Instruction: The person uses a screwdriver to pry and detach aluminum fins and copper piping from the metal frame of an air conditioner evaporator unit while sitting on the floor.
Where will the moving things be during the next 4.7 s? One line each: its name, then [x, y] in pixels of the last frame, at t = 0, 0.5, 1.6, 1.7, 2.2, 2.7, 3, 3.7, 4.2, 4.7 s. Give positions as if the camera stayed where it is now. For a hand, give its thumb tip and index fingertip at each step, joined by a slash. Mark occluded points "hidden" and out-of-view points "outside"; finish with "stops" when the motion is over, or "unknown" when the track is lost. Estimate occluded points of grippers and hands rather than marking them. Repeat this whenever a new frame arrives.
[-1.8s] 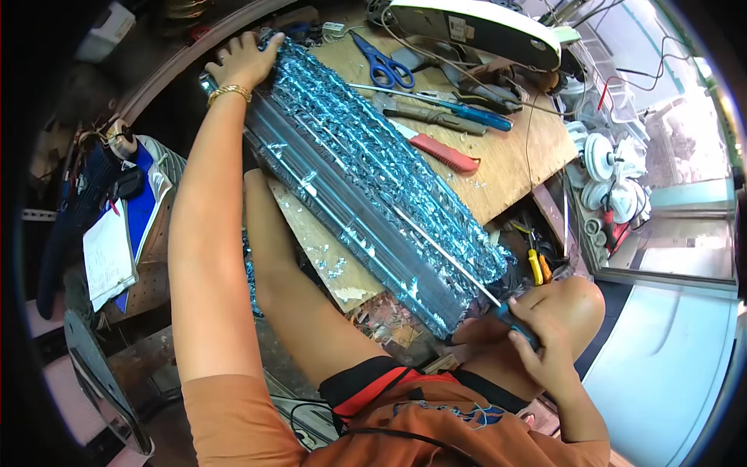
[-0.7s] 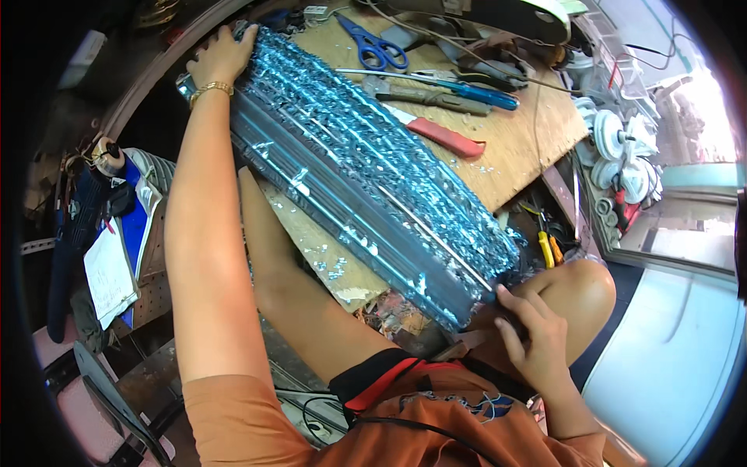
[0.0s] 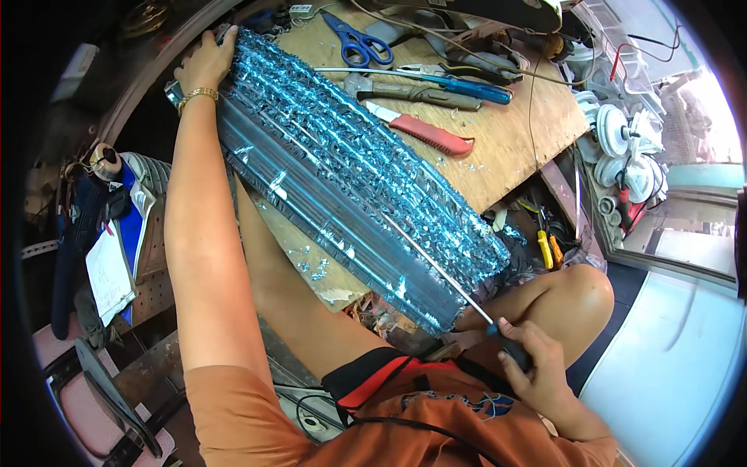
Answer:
long screwdriver with blue and black handle: [467, 298] [490, 317] [487, 302] [481, 309] [493, 328] [491, 313] [492, 324] [476, 314] stops
blue finned evaporator coil: [344, 175] [334, 178] [344, 184] [325, 192] [333, 191] [337, 192] [332, 189] [331, 191] [339, 190] [341, 192]
left hand: [235, 30]/[210, 31] [231, 32]/[206, 32] [242, 29]/[212, 32] [214, 35]/[189, 37] [225, 33]/[194, 37] stops
right hand: [504, 353]/[501, 323] [523, 363]/[519, 339] [514, 348]/[510, 334] [511, 353]/[510, 332] [528, 374]/[526, 348] [531, 362]/[521, 340] [522, 370]/[521, 342] [512, 365]/[509, 333] [514, 366]/[514, 340] [511, 363]/[511, 339]

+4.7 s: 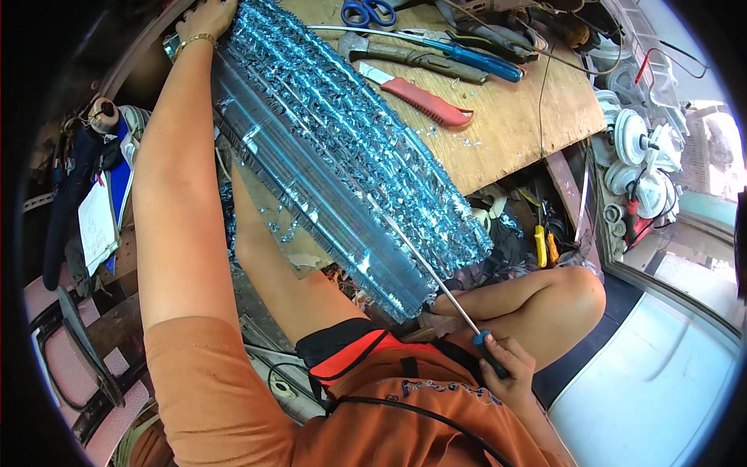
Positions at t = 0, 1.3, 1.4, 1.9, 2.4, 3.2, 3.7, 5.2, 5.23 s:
long screwdriver with blue and black handle: [454, 302] [480, 299] [484, 328] [477, 334] [472, 324] [482, 314] [497, 318] [484, 312] [484, 311]
blue finned evaporator coil: [335, 158] [333, 142] [331, 141] [318, 147] [313, 146] [315, 151] [322, 152] [359, 151] [359, 151]
left hand: outside outside outside outside outside outside outside [376, 281]/[408, 212] [375, 289]/[407, 227]
right hand: [482, 364]/[485, 339] [496, 364]/[500, 336] [501, 383]/[510, 357] [496, 391]/[500, 373] [489, 379]/[495, 351] [507, 369]/[510, 343] [527, 372]/[527, 346] [513, 360]/[513, 331] [521, 358]/[521, 328]

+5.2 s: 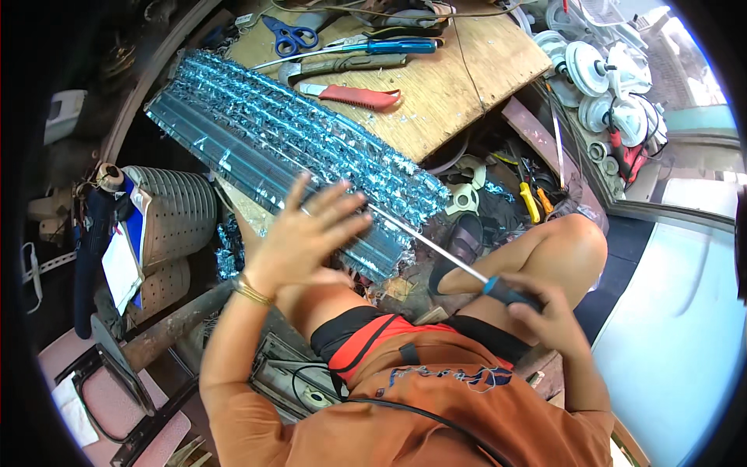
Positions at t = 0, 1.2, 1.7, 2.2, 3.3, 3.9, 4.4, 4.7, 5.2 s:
long screwdriver with blue and black handle: [459, 264] [372, 75] [389, 80] stops
red utility knife: [351, 96] [375, 97] [384, 212] [392, 224] [395, 222] [411, 239] [413, 225] [402, 228] [433, 120]
blue finned evaporator coil: [289, 152] [284, 160] [290, 160] [289, 161] [287, 160] [287, 162] [285, 163] [286, 164] [292, 167]
left hand: [354, 266]/[365, 203] [338, 250]/[360, 217] [344, 248]/[356, 218] [342, 247]/[357, 218] [340, 250]/[369, 219] [340, 250]/[368, 218] [347, 248]/[365, 220] [345, 248]/[367, 221] [365, 268]/[397, 231]
right hand: [514, 307]/[508, 277] [382, 101]/[391, 78] [414, 231]/[390, 209] [412, 244]/[386, 224] [426, 246]/[397, 217] [445, 263]/[411, 239] [443, 248]/[415, 220] [438, 252]/[407, 226] [448, 153]/[443, 123]

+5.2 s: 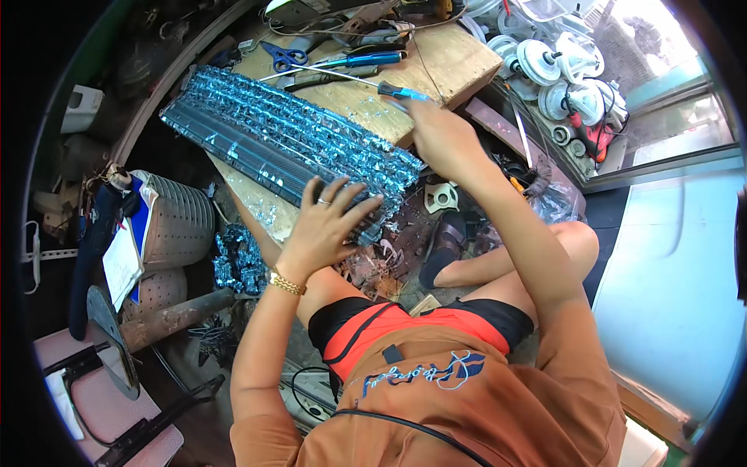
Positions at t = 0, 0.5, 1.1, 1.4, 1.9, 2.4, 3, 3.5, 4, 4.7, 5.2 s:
long screwdriver with blue and black handle: [365, 83] [375, 82] [458, 256] [456, 264] [459, 269] [437, 278] [450, 262] [435, 243] [464, 258] [399, 77] [422, 99]
red utility knife: [398, 106] [331, 99] [331, 99] [331, 99] [331, 99] [331, 99] [331, 99] [331, 99] [331, 99] [331, 99] [338, 79]
left hand: [352, 246]/[377, 201] [359, 236]/[380, 208] [347, 173]/[338, 111] [350, 182]/[345, 113] [352, 184]/[347, 118] [350, 181]/[345, 117] [348, 159]/[346, 117] [349, 159]/[345, 115] [348, 157]/[347, 115] [347, 154]/[346, 114] [354, 150]/[350, 111]
right hand: [413, 130]/[406, 109] [403, 100]/[393, 81] [500, 290]/[485, 270] [501, 297]/[484, 281] [508, 293]/[488, 283] [468, 301]/[453, 294] [497, 298]/[480, 272] [485, 278]/[462, 253] [507, 297]/[491, 269] [388, 96]/[385, 84] [355, 95]/[351, 74]

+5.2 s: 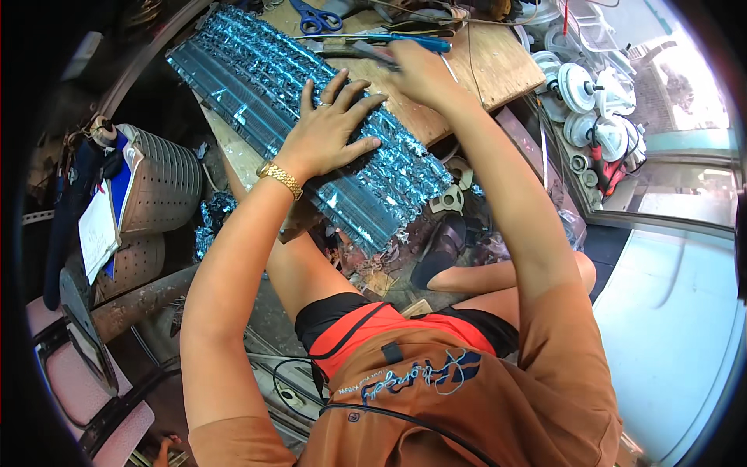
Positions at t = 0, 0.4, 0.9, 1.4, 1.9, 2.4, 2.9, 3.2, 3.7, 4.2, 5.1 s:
long screwdriver with blue and black handle: [449, 69] [449, 69] [449, 69] [449, 69] [449, 69] [449, 69] [449, 69] [449, 69] [449, 69] [449, 69] [462, 99]
red utility knife: [377, 55] [422, 205] hidden hidden hidden hidden hidden hidden [469, 141] [420, 97] [426, 101]
right hand: [391, 77]/[390, 52] [433, 221]/[427, 198] [418, 225]/[412, 205] [417, 222]/[418, 215] [440, 247]/[440, 237] [416, 224]/[416, 213] [452, 243]/[454, 233] [418, 224]/[418, 213] [468, 163]/[476, 149] [426, 116]/[427, 99] [459, 128]/[475, 100]

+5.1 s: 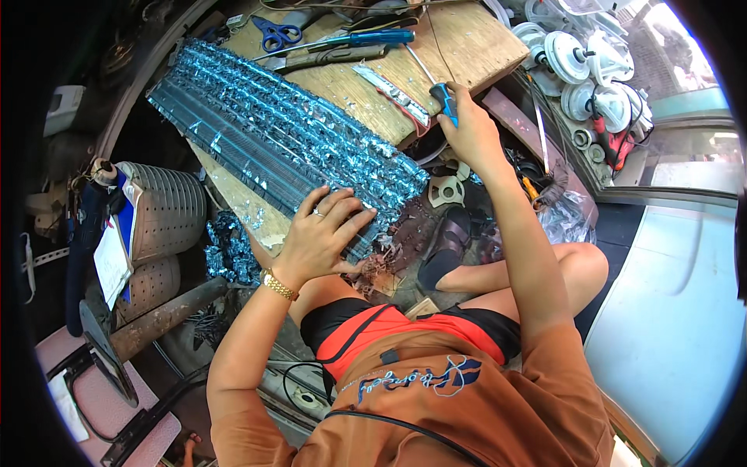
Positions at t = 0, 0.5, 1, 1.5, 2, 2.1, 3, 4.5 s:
long screwdriver with blue and black handle: [437, 88] [437, 85] [493, 181] [476, 291] [456, 289] [454, 287] [449, 281] [494, 228]
left hand: [366, 259]/[369, 214] [365, 268]/[362, 208] [342, 176]/[322, 117] [374, 178]/[373, 127] [374, 178]/[368, 128] [374, 180]/[368, 130] [376, 179]/[368, 129] [349, 130]/[311, 86]
right hand: [438, 118]/[450, 86] [434, 95]/[446, 68] [518, 227]/[506, 206] [510, 339]/[503, 309] [497, 334]/[484, 307] [493, 334]/[479, 308] [497, 329]/[479, 303] [515, 285]/[511, 250]

